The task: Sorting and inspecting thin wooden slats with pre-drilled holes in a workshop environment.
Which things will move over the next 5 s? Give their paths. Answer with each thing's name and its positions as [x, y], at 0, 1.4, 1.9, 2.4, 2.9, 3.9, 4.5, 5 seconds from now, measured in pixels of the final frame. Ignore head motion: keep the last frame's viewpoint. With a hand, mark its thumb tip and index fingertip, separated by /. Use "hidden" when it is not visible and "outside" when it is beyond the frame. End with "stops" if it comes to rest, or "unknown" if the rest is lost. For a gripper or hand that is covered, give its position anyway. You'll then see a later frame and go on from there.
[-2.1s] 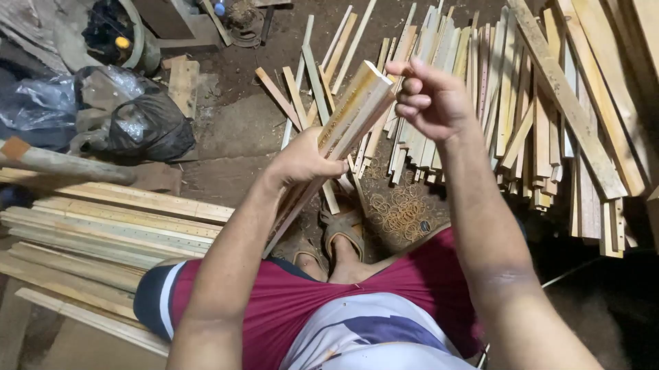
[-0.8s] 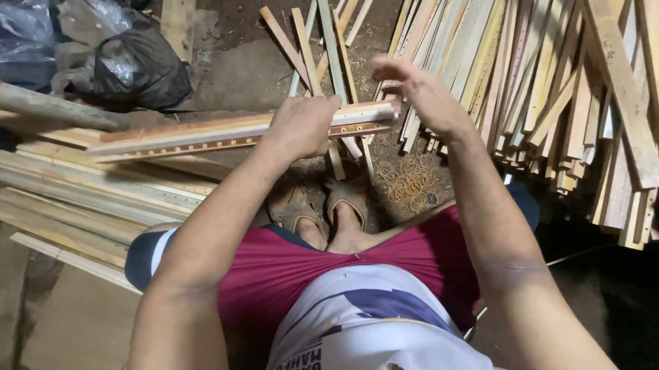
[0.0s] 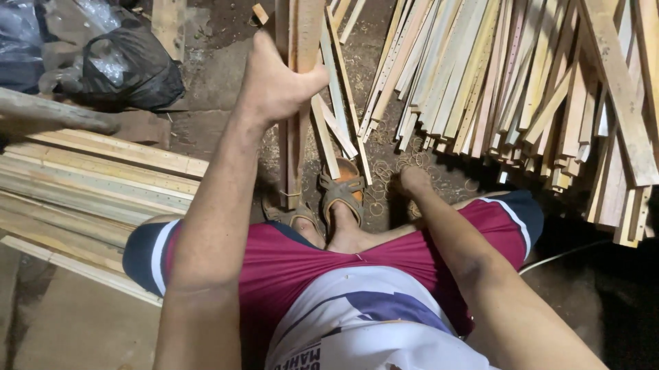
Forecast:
banded bundle of wooden slats: [299, 87] [326, 110] [305, 86] [199, 148] [139, 174] [126, 169] stops
light tan drilled slat: [316, 115] [316, 115] [316, 115] [316, 115] [316, 115] [305, 94] [254, 103] [253, 108]
pale pink slat: [324, 111] [324, 111] [324, 111] [324, 111] [324, 111] [324, 111] [294, 66] [286, 82]
left hand: [323, 70]/[306, 78] [351, 126]/[351, 108] [328, 51]/[325, 51] [187, 145]/[190, 155] [134, 156]/[103, 185] [289, 108]/[288, 112] [252, 88]/[265, 95] [250, 93]/[260, 99]
right hand: [392, 184]/[404, 185] [410, 29]/[411, 51] [341, 85]/[336, 53] [307, 217]/[304, 205] [211, 206]/[215, 183] [321, 154]/[328, 160] [337, 141]/[344, 140] [309, 144]/[324, 142]

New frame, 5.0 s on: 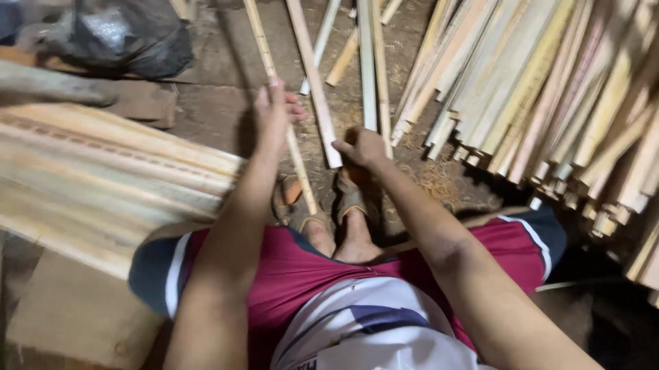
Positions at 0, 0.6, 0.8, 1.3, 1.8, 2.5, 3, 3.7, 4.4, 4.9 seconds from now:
bunch of pale drilled slats: hidden hidden hidden hidden hidden [276, 97] [286, 98] [280, 76] [291, 66] [293, 66]
light tan drilled slat: [280, 105] [293, 55] [296, 55] [302, 58] [314, 62] hidden hidden hidden hidden hidden
peach-colored slat: [382, 72] [382, 72] [382, 72] [382, 72] [382, 72] [382, 72] [397, 89] [350, 75] stops
pinkish drilled slat: hidden [460, 35] [460, 32] [479, 54] [381, 47] hidden hidden hidden hidden hidden
left hand: [274, 80]/[284, 85] [290, 70]/[299, 74] [292, 71]/[301, 74] [297, 71]/[308, 75] [310, 67]/[317, 70] [267, 65]/[280, 82] [278, 65]/[292, 84] [281, 70]/[288, 85] [294, 70]/[300, 85] [294, 70]/[301, 83]
right hand: [332, 141]/[348, 138] [403, 107]/[416, 109] [401, 105]/[417, 109] [473, 85]/[455, 88] [366, 133]/[354, 134] [379, 155]/[391, 152] [395, 139]/[387, 144] [437, 108]/[443, 105] [452, 119]/[464, 114] [455, 93]/[434, 108]

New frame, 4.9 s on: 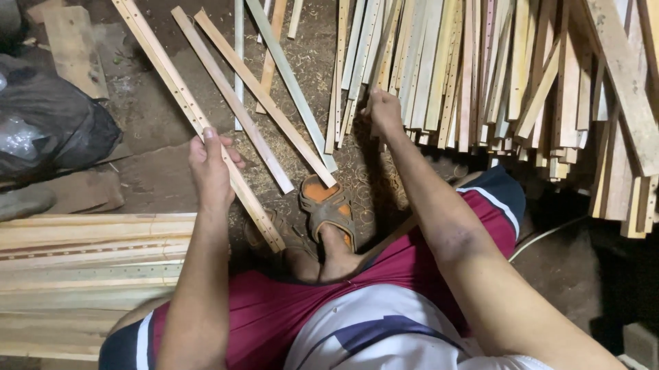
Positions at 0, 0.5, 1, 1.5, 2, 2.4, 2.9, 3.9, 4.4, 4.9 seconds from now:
bunch of pale drilled slats: [201, 123] [230, 139] [224, 150] [224, 166] [220, 167] [258, 148] [217, 153] [225, 147] [205, 138] [177, 117]
light tan drilled slat: hidden hidden hidden hidden hidden [223, 160] [187, 130] stops
left hand: [203, 127]/[217, 136] [218, 126]/[231, 121] [211, 136]/[229, 141] [207, 140]/[222, 146] [205, 141]/[218, 147] [218, 145]/[220, 152] [209, 136]/[222, 140] [196, 126]/[202, 135] [218, 125]/[207, 122] [218, 132]/[213, 131]
right hand: [377, 89]/[363, 109] [281, 219]/[278, 199] [288, 232]/[286, 220] [276, 241]/[279, 230] [265, 241]/[262, 226] [299, 216]/[299, 209] [294, 153]/[298, 152] [288, 202]/[286, 189] [278, 212]/[291, 206] [310, 38]/[315, 43]

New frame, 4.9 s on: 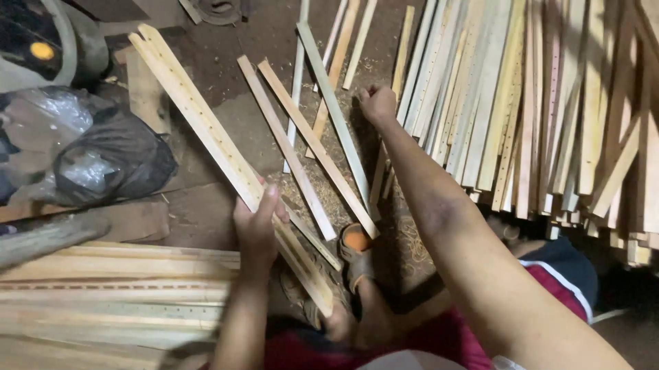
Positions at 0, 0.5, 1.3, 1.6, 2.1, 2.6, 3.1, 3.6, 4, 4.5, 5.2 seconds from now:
bunch of pale drilled slats: [235, 170] [235, 161] [257, 174] [266, 180] [283, 189] [275, 187] [266, 186] [251, 190] [226, 180] [242, 178] [256, 183]
pale greenish-cream slat: [361, 41] [364, 39] [337, 107] [337, 107] [337, 107] [337, 107] [337, 107] [337, 107] [337, 107] [356, 97] hidden
cream drilled slat: hidden hidden hidden [417, 112] [371, 148] [294, 165] hidden hidden hidden hidden hidden
left hand: [272, 187]/[265, 183] [273, 180]/[283, 206] [284, 182]/[275, 176] [288, 180]/[280, 174] [282, 175]/[289, 165] [278, 183]/[286, 176] [282, 182]/[278, 185] [272, 179]/[273, 187] [257, 178]/[258, 182] [272, 180]/[271, 182] [287, 179]/[277, 184]
right hand: [359, 92]/[363, 96] [359, 83]/[360, 85] [385, 166]/[398, 168] [395, 164]/[405, 174] [374, 211]/[364, 207] [342, 258]/[339, 239] [316, 283]/[321, 255] [307, 292]/[306, 255] [328, 148]/[350, 129] [361, 141]/[357, 145] [336, 297]/[332, 250]

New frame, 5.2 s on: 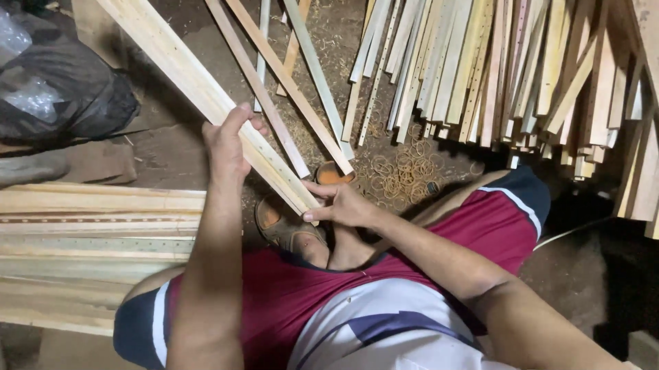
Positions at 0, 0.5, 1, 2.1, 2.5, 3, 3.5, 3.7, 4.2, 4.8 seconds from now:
bunch of pale drilled slats: [218, 108] [207, 112] [224, 109] [246, 123] [240, 123] [232, 122] [201, 102] [203, 106] [193, 115] [205, 117]
beige drilled slat: [353, 108] [351, 97] [377, 59] [253, 101] [277, 86] hidden hidden hidden hidden hidden
left hand: [251, 104]/[241, 111] [239, 107]/[233, 119] [254, 105]/[247, 113] [252, 116]/[246, 114] [253, 115]/[258, 93] [236, 111]/[246, 112] [224, 106]/[254, 109] [241, 112]/[252, 118] [237, 116]/[251, 119] [235, 115]/[249, 108]
right hand: [305, 223]/[302, 181] [337, 120]/[350, 129] [372, 116]/[366, 128] [312, 186]/[308, 175] [323, 182]/[319, 167] [300, 203]/[300, 179] [293, 209]/[289, 180] [288, 228]/[290, 188] [292, 226]/[310, 154] [293, 241]/[297, 177]

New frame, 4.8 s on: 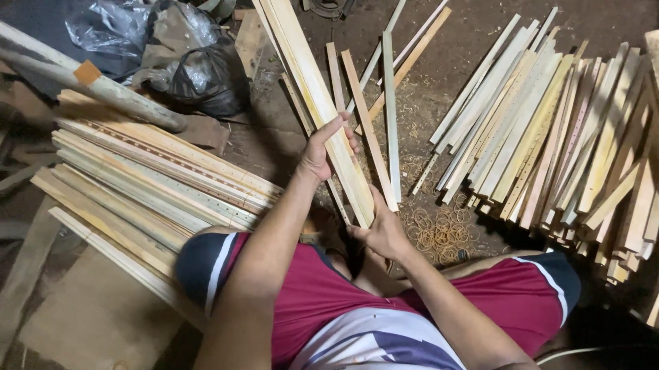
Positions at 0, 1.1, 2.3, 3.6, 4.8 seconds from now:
bunch of pale drilled slats: [319, 113] [335, 144] [368, 136] [425, 174] [345, 174]
left hand: [342, 118]/[351, 119] [345, 118]/[355, 131] [393, 139]/[383, 118] [422, 203]/[427, 151] [385, 188]/[380, 160]
right hand: [342, 233]/[362, 185] [361, 220]/[355, 198] [431, 216]/[428, 218] [587, 129]/[559, 117] [441, 205]/[444, 212]

